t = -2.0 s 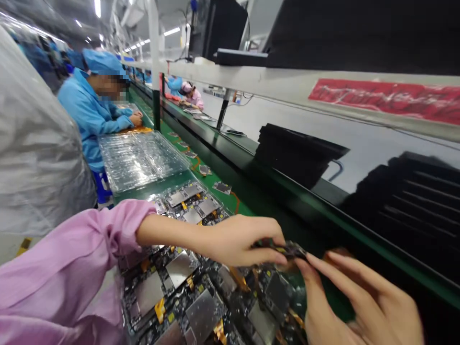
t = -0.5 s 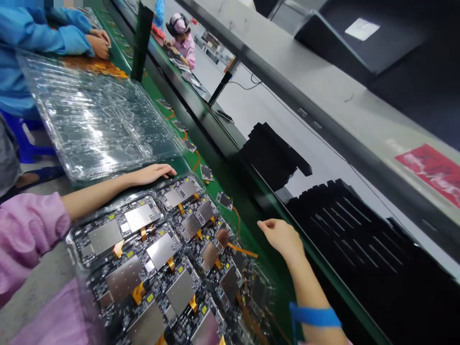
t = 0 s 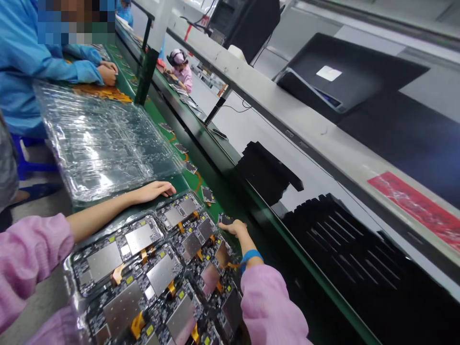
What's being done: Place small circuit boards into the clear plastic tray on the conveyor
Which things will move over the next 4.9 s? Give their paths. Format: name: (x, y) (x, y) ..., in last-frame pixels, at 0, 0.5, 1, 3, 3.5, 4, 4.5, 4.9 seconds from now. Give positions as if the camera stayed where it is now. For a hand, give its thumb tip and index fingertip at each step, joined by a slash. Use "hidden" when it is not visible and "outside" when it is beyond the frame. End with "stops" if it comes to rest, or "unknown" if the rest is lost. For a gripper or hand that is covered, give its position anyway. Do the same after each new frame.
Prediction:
small circuit board with orange ribbon: (230, 230) (237, 250) (252, 290) hidden hidden hidden hidden hidden
small circuit board with orange ribbon: (208, 195) (208, 195) (208, 195) (223, 223) (243, 244) (248, 249) (252, 254) (276, 281)

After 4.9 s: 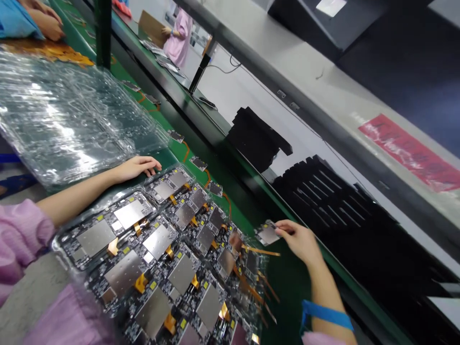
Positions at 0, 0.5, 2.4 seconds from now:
small circuit board with orange ribbon: (267, 233) (256, 289) (250, 284)
small circuit board with orange ribbon: (216, 189) (216, 189) (308, 242)
right hand: (277, 229)/(276, 227) (258, 277)/(255, 274) (305, 236)/(302, 230)

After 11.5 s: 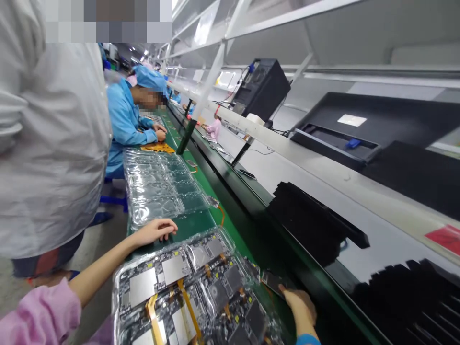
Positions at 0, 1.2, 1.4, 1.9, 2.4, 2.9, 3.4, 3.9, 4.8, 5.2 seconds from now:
small circuit board with orange ribbon: (272, 282) outside stops
small circuit board with orange ribbon: (248, 268) (248, 268) (256, 285) (267, 306) (274, 320) (202, 334) (183, 311) (180, 310) (185, 319) (185, 319)
small circuit board with orange ribbon: (212, 201) (212, 201) (212, 201) (212, 201) (212, 201) (212, 201) (212, 201) (212, 201) (240, 262) (247, 257)
right hand: (285, 282)/(287, 291) (160, 333)/(170, 331) (221, 276)/(228, 285) unknown

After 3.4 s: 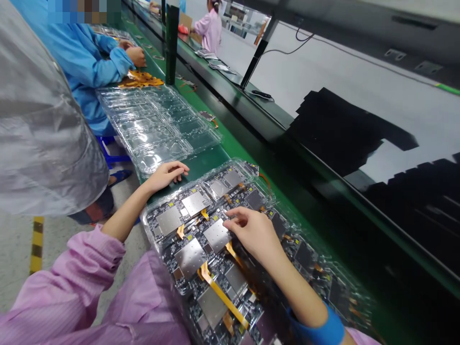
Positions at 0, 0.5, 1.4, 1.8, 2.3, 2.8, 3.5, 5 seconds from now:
small circuit board with orange ribbon: (250, 169) (250, 169) (267, 187) (276, 182) outside (231, 315) (227, 321) hidden
small circuit board with orange ribbon: (207, 116) (207, 116) (207, 116) (207, 116) (207, 116) (207, 116) (207, 116) (247, 156)
clear plastic tray: (241, 254) (241, 254) (241, 254) (241, 254) (241, 254) (241, 254) (241, 254) (224, 215)
left hand: (185, 169)/(187, 171) (185, 169)/(188, 171) (188, 170)/(192, 173) (187, 170)/(189, 171) (184, 171)/(185, 171) (183, 171)/(185, 171) (183, 170)/(185, 171) (195, 189)/(200, 183)
right hand: (227, 223)/(226, 218) (215, 238)/(217, 230) (263, 186)/(276, 188) (286, 182)/(286, 181) (245, 320)/(246, 314) (226, 286)/(229, 283) (229, 284)/(227, 281) (249, 164)/(251, 158)

